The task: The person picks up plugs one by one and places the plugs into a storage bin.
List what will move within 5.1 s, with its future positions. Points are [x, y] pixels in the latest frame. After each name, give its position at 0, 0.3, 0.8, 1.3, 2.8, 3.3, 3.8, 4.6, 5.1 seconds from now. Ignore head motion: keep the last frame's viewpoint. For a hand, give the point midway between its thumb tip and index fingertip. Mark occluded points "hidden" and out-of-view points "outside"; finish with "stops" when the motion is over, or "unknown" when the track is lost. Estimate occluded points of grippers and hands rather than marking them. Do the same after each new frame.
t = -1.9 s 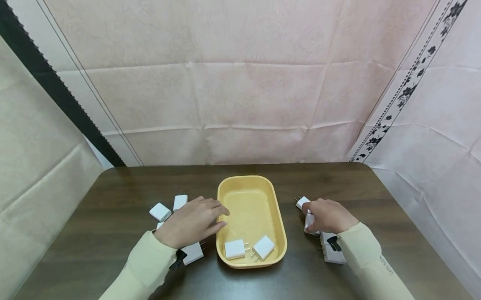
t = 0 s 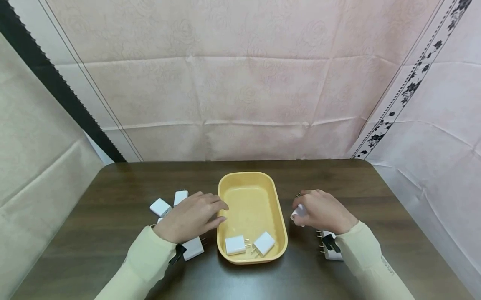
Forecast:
white plug adapter: [298, 213] [296, 212] [289, 209] [283, 209] [265, 217] [262, 218] [260, 221] stops
right hand: [293, 216] [290, 213] [283, 211] [277, 210] [258, 218] [255, 219] [253, 221] [255, 227] [256, 227]

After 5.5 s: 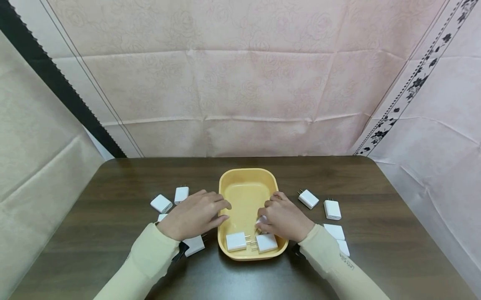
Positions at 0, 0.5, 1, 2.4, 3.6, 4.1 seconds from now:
left hand: [227, 214] [223, 210] [214, 205] [197, 209] [198, 212] [201, 209]
right hand: [257, 224] [257, 220] [259, 213] [267, 202] stops

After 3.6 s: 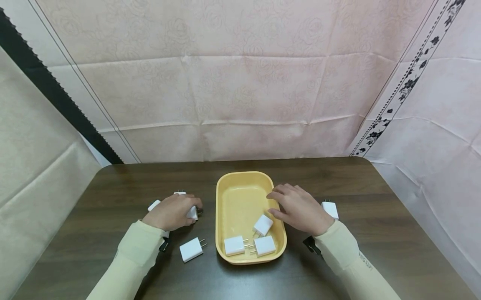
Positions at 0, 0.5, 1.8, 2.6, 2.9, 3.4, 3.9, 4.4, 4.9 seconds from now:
white plug adapter: [191, 212] [194, 211] [201, 208] [213, 212] [220, 215] [228, 216] [233, 218] [236, 223] [236, 225]
left hand: [196, 217] [199, 213] [205, 206] [218, 212] [225, 213] [233, 216] [238, 218] [241, 222] [242, 225]

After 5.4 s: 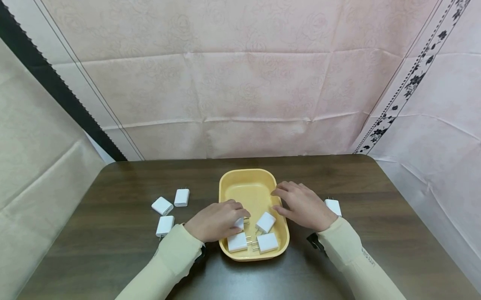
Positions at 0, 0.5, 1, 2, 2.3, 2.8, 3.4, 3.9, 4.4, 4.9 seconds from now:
left hand: [243, 224] [241, 226] [241, 228] [241, 231] [241, 230] [240, 230] [240, 229] [241, 228] [236, 222] [227, 211]

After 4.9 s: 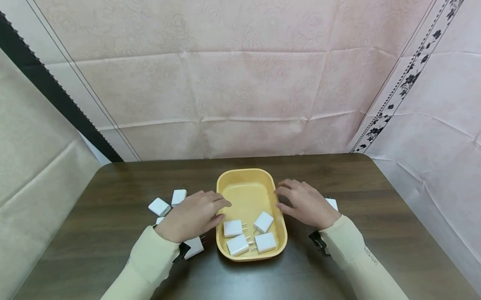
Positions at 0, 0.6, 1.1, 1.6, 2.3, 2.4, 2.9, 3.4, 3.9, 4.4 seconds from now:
left hand: [225, 212] [214, 204] [206, 202] [201, 201] [196, 201] [194, 200] [190, 200] [186, 200] stops

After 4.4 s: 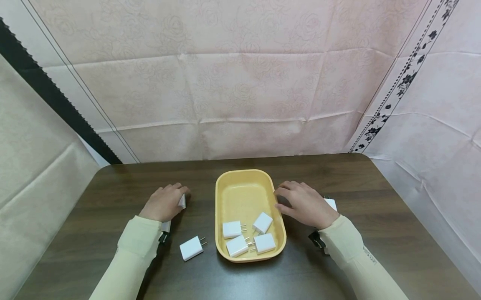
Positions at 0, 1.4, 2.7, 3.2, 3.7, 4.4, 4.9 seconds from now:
white plug adapter: [182, 201] [190, 198] [217, 203] [224, 209] [228, 212] stops
left hand: [184, 201] [193, 197] [220, 200] [229, 207] [233, 211] stops

